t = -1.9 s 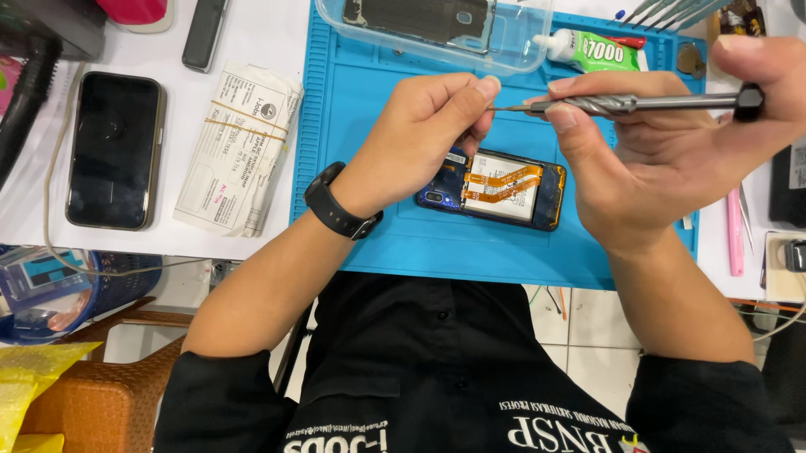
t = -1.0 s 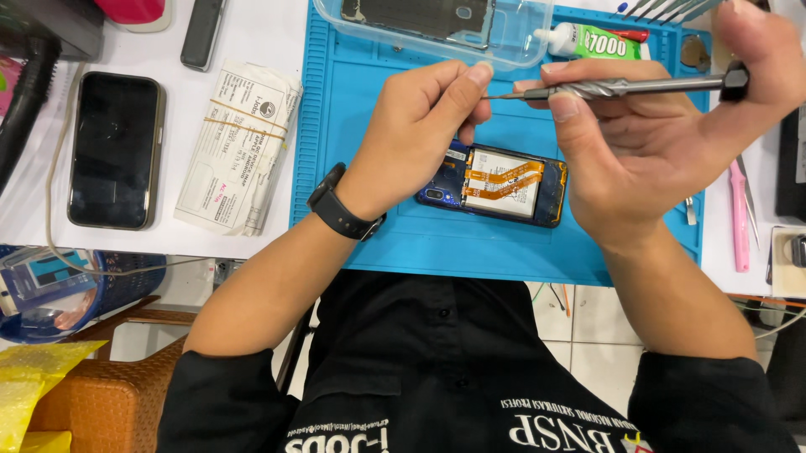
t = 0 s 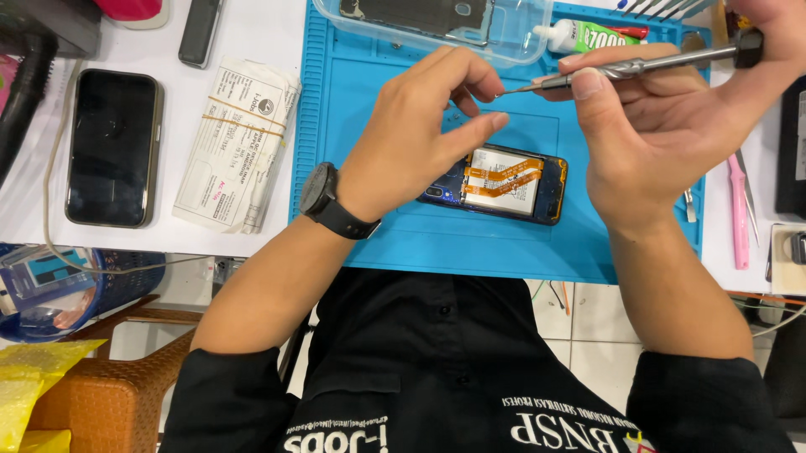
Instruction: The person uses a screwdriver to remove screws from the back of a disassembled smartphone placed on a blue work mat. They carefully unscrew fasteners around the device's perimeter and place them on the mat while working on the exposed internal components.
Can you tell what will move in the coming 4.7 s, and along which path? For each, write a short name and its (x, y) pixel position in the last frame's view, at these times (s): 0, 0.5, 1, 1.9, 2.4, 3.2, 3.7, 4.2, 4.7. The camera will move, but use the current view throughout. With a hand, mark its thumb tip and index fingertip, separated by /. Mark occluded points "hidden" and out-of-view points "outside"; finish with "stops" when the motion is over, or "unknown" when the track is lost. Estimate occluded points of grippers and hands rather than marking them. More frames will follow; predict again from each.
metal precision screwdriver: (633, 68) (628, 72) (622, 73) (613, 75) (538, 100) (522, 102) stops
left hand: (504, 119)/(494, 101) (497, 106)/(482, 108) (495, 104)/(482, 107) (487, 125)/(498, 71) (431, 133)/(474, 134) stops
right hand: (584, 50)/(723, 5) (573, 53)/(701, 15) (566, 55)/(694, 8) (566, 62)/(684, 14) (501, 115)/(551, 45) (489, 117)/(530, 52) (490, 118)/(529, 55) (492, 118)/(535, 52) (491, 116)/(536, 50)

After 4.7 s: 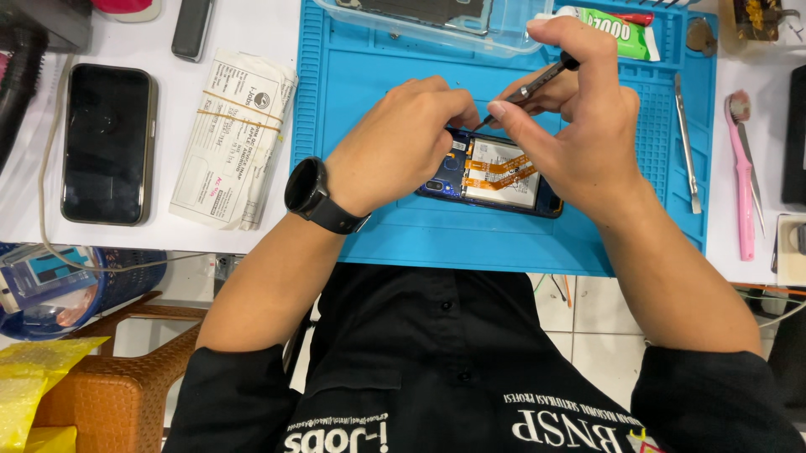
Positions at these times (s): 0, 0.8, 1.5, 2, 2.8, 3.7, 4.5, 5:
metal precision screwdriver: (526, 92) (511, 100) (508, 103) (512, 97) (526, 90) (524, 93) (628, 88) (590, 98)
left hand: (433, 128)/(470, 126) (435, 134)/(471, 131) (401, 86)/(412, 77) (421, 83)/(420, 81) (460, 65)/(449, 81) (470, 41)/(462, 100) (488, 60)/(470, 119) (489, 76)/(510, 85)
right hand: (493, 106)/(539, 37) (485, 107)/(512, 45) (494, 89)/(488, 52) (497, 95)/(498, 35) (494, 81)/(517, 32) (484, 113)/(516, 41) (574, 72)/(727, 44) (545, 90)/(665, 20)

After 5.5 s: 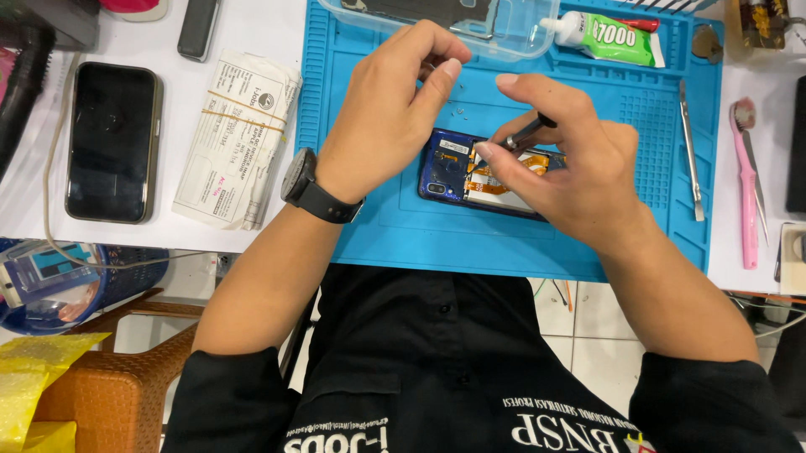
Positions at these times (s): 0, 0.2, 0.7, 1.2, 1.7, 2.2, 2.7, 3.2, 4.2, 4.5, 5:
metal precision screwdriver: (519, 135) (516, 137) (505, 151) (524, 136) (517, 148) (529, 133) (520, 134) (523, 129) (548, 116) (646, 92) (642, 85)
left hand: (450, 65)/(464, 60) (445, 64)/(460, 60) (424, 89)/(430, 84) (432, 79)/(438, 81) (443, 71)/(431, 85) (435, 71)/(423, 81) (453, 92)/(454, 78) (443, 70)/(459, 98) (461, 59)/(459, 70) (493, 72)/(491, 108) (499, 73)/(496, 114)
right hand: (483, 139)/(510, 91) (481, 139)/(504, 93) (508, 148)/(494, 96) (493, 137)/(499, 91) (499, 164)/(485, 103) (487, 144)/(509, 90) (500, 136)/(499, 84) (499, 140)/(503, 81) (509, 131)/(560, 51) (610, 64)/(731, 52) (605, 61)/(718, 52)

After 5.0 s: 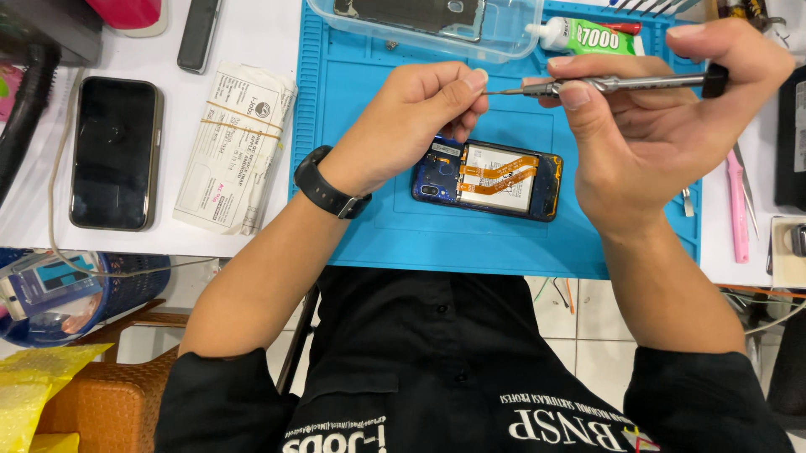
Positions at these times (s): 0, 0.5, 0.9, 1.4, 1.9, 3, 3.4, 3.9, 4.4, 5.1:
metal precision screwdriver: (609, 84) (599, 80) (666, 67) (624, 102) (609, 127) (644, 130) (640, 133) (644, 137) (642, 132) (635, 137)
left hand: (480, 77)/(480, 116) (470, 80)/(486, 71) (485, 221)/(487, 143) (494, 213)/(488, 129) (404, 92)/(425, 92) (406, 86)/(424, 109) (436, 78)/(424, 96) (445, 83)/(442, 96) (461, 76)/(447, 108) (466, 85)/(456, 105)
right hand: (576, 64)/(675, 52) (563, 61)/(659, 20) (628, 45)/(718, 16) (580, 78)/(671, 22) (579, 109)/(650, 53) (615, 115)/(677, 71) (619, 139)/(660, 69) (631, 124)/(658, 76) (644, 124)/(681, 52) (632, 110)/(657, 80)

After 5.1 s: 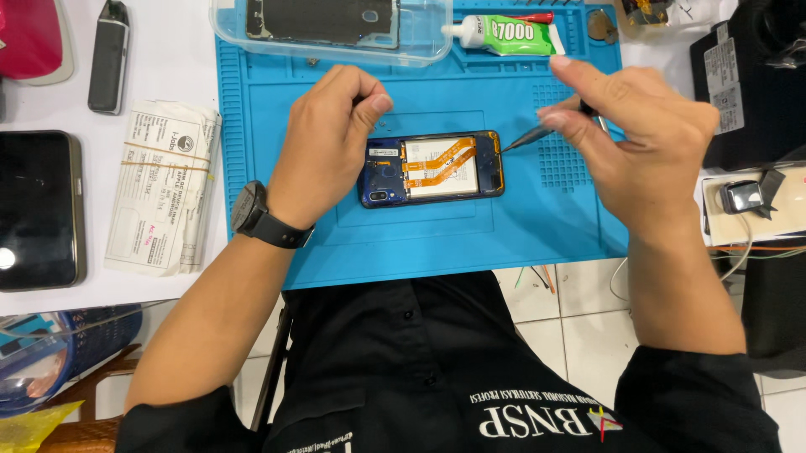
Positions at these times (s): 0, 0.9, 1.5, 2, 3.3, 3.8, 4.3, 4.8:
metal precision screwdriver: (552, 126) (539, 119) (512, 126) (473, 119) (566, 143) (542, 147) (536, 149) (552, 149)
left hand: (382, 93)/(378, 114) (381, 93)/(382, 118) (389, 106)/(389, 154) (385, 96)/(382, 146) (437, 210)/(436, 142) (394, 123)/(414, 114) (363, 98)/(361, 86) (459, 190)/(446, 168)
right hand: (545, 100)/(560, 68) (524, 112)/(541, 77) (498, 109)/(569, 87) (468, 118)/(523, 61) (544, 130)/(622, 91) (523, 133)/(585, 102) (518, 138)/(574, 108) (532, 138)/(603, 106)

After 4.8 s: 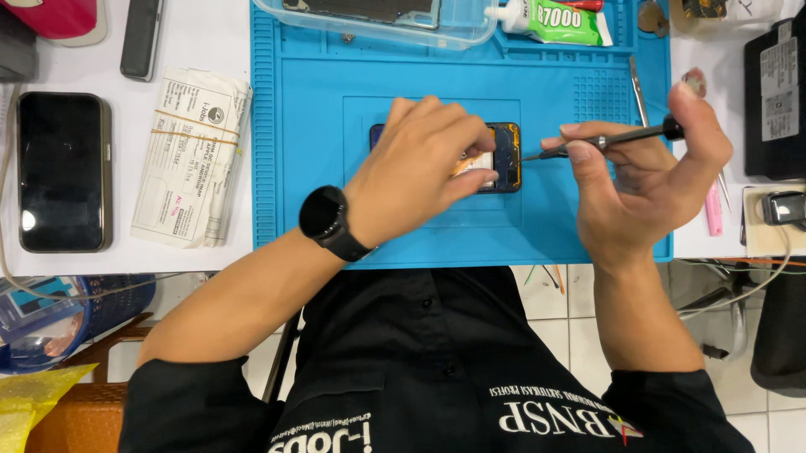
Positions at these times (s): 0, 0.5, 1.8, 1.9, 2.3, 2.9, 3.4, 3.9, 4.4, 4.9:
metal precision screwdriver: (602, 142) (594, 152) (611, 160) (607, 159) (584, 162) (593, 160) (600, 162) (601, 161) stops
left hand: (493, 181)/(482, 157) (501, 174)/(487, 170) (498, 151)/(481, 154) (499, 152)/(478, 157) (482, 136)/(473, 153) (494, 149)/(479, 153) (503, 154)/(481, 151) (504, 159)/(483, 153) (506, 163)/(488, 158) (505, 168)/(487, 150)
right hand: (578, 130)/(668, 99) (571, 140)/(661, 116) (588, 150)/(712, 122) (587, 147)/(704, 120) (567, 152)/(669, 126) (578, 149)/(688, 120) (582, 153)/(696, 126) (580, 150)/(699, 121) stops

